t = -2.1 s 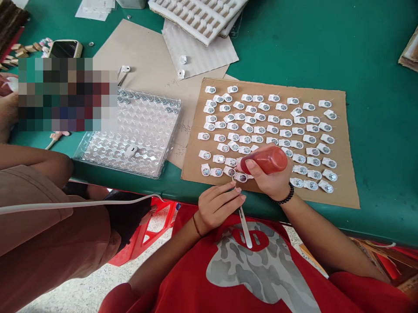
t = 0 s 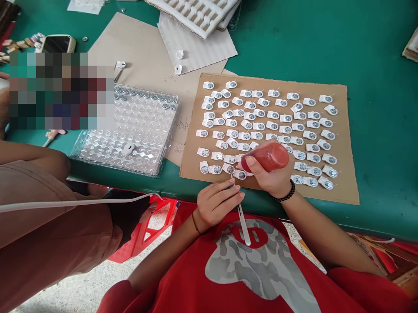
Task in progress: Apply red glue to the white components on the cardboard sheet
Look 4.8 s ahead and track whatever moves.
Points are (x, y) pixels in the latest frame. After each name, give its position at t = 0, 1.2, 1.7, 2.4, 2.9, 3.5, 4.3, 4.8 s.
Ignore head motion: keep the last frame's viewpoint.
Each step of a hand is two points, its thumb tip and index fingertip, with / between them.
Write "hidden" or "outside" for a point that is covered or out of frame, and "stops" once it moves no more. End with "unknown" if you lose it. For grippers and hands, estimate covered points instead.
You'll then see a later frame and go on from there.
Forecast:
red glue squeeze bottle: (266, 157) (288, 153) (292, 151) (262, 166) (259, 169) (260, 169) stops
metal tweezers: (242, 217) (223, 192) (205, 159) (210, 160) (211, 161) stops
left hand: (238, 198)/(243, 197) (230, 185)/(236, 184) (220, 166)/(216, 155) (224, 167)/(222, 160) (225, 167)/(223, 162) stops
right hand: (244, 157)/(252, 156) (279, 150)/(273, 148) (286, 147)/(274, 148) (240, 168)/(248, 166) (238, 171)/(246, 167) (239, 172)/(247, 170) stops

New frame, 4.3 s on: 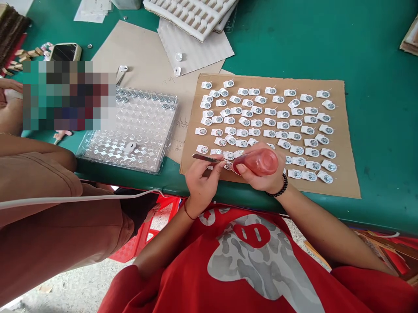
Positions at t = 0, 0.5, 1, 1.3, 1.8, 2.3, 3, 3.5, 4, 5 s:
red glue squeeze bottle: (257, 162) (258, 161) (259, 160) (260, 159) (261, 158) (262, 157) (262, 155) (269, 151) (294, 129) (269, 135)
metal tweezers: (209, 159) (209, 160) (209, 160) (209, 160) (209, 160) (209, 160) (209, 159) (208, 160) (235, 206) (245, 196)
left hand: (223, 163)/(222, 158) (222, 163)/(222, 159) (222, 163)/(222, 159) (222, 164)/(221, 159) (222, 164)/(222, 159) (223, 164)/(223, 159) (223, 163)/(223, 159) (223, 163)/(222, 159) (233, 184)/(244, 180) (238, 181)/(245, 177)
right hand: (236, 165)/(245, 163) (237, 164)/(246, 162) (238, 162)/(248, 161) (239, 162)/(247, 161) (239, 161)/(247, 159) (240, 159)/(247, 157) (241, 156)/(248, 155) (248, 152)/(255, 149) (298, 118)/(288, 138) (260, 129)/(260, 131)

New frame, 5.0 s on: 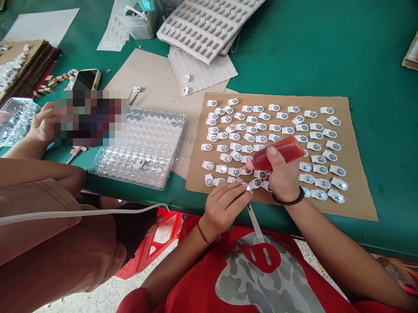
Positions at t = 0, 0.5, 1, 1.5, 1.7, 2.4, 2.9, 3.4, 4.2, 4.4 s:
red glue squeeze bottle: (276, 154) (269, 160) (266, 164) (265, 163) (265, 163) (266, 162) (269, 161) (271, 163) stops
metal tweezers: (253, 217) (254, 215) (253, 215) (253, 215) (253, 214) (252, 213) (252, 212) (250, 211) (227, 158) (226, 158)
left hand: (245, 199)/(253, 196) (245, 198)/(253, 195) (246, 198)/(253, 195) (244, 197)/(254, 195) (244, 197)/(254, 194) (243, 195)/(253, 194) (243, 194)/(253, 192) (241, 193)/(253, 192) (237, 166)/(236, 164) (237, 166)/(236, 164)
right hand: (267, 149)/(267, 149) (253, 155)/(257, 160) (246, 163)/(252, 163) unknown

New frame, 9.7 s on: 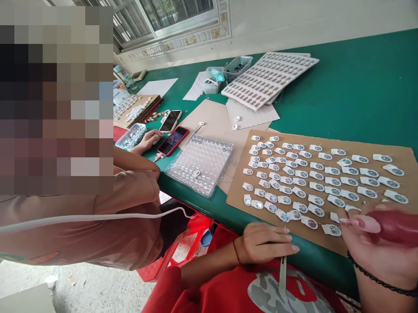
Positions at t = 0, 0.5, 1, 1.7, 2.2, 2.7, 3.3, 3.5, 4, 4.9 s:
red glue squeeze bottle: (391, 226) (377, 213) (388, 217) (333, 215) (324, 216) (325, 217) stops
left hand: (289, 252)/(293, 253) (288, 249)/(295, 250) (289, 244)/(299, 246) (289, 240)/(299, 241) stops
right hand: outside/(387, 215) (390, 212)/(360, 204) outside/(360, 210) (307, 210)/(309, 207) (299, 209)/(303, 210) (300, 210)/(302, 210) (300, 209)/(304, 209) stops

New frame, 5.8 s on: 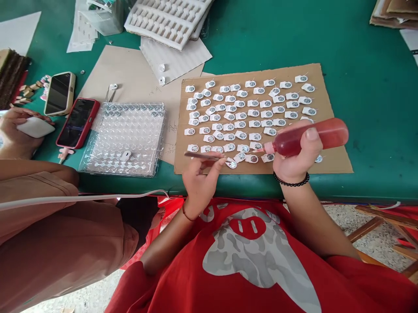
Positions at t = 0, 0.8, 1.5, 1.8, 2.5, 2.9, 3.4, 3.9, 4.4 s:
red glue squeeze bottle: (308, 138) (275, 163) (261, 165) (261, 165) (263, 165) (264, 165) (266, 164) (267, 163) (268, 162)
metal tweezers: (204, 156) (223, 139) stops
left hand: (223, 160)/(220, 154) (235, 152)/(233, 149) stops
right hand: (308, 129)/(281, 139) (259, 165)/(256, 156) (241, 167)/(245, 160) (241, 167)/(245, 159) (242, 167)/(245, 162) (243, 165)/(247, 165) (245, 164)/(247, 163) (246, 163)/(250, 163) (247, 161)/(252, 162)

